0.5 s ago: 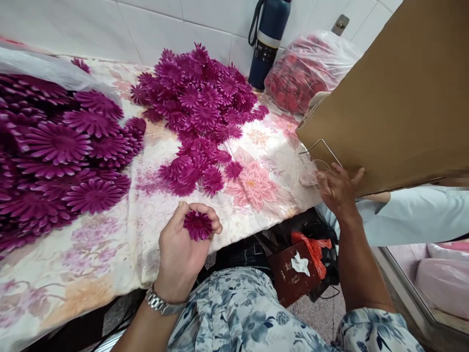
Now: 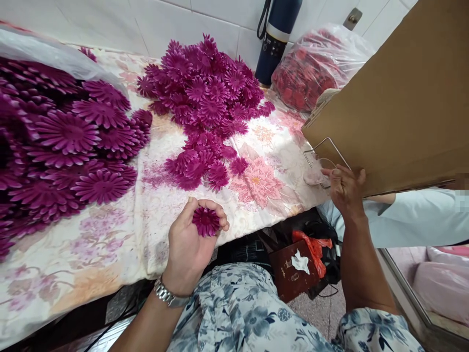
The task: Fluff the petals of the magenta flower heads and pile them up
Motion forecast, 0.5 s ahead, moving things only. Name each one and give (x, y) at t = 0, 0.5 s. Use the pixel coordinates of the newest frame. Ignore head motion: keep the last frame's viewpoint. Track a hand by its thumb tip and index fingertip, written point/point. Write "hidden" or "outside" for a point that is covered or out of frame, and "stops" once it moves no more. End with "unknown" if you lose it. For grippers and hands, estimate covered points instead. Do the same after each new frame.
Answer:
left hand: (197, 200)/(211, 208) (187, 200)/(210, 202)
right hand: (335, 172)/(319, 173) (340, 188)/(320, 171)

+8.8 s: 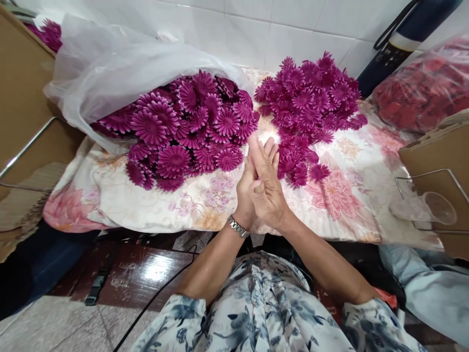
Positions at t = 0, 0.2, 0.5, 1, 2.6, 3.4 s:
magenta flower head: hidden hidden (259, 186) (263, 188) (299, 194) (293, 200)
left hand: (251, 153)/(263, 139) (265, 162)/(280, 160) (256, 177)/(260, 164) (251, 171)/(258, 160) (305, 187)/(302, 179) (289, 187)/(299, 186)
right hand: (243, 181)/(250, 136) (264, 163)/(259, 125) (271, 178)/(267, 153) (273, 194)/(264, 188) (405, 209)/(409, 202) (378, 222)/(377, 202)

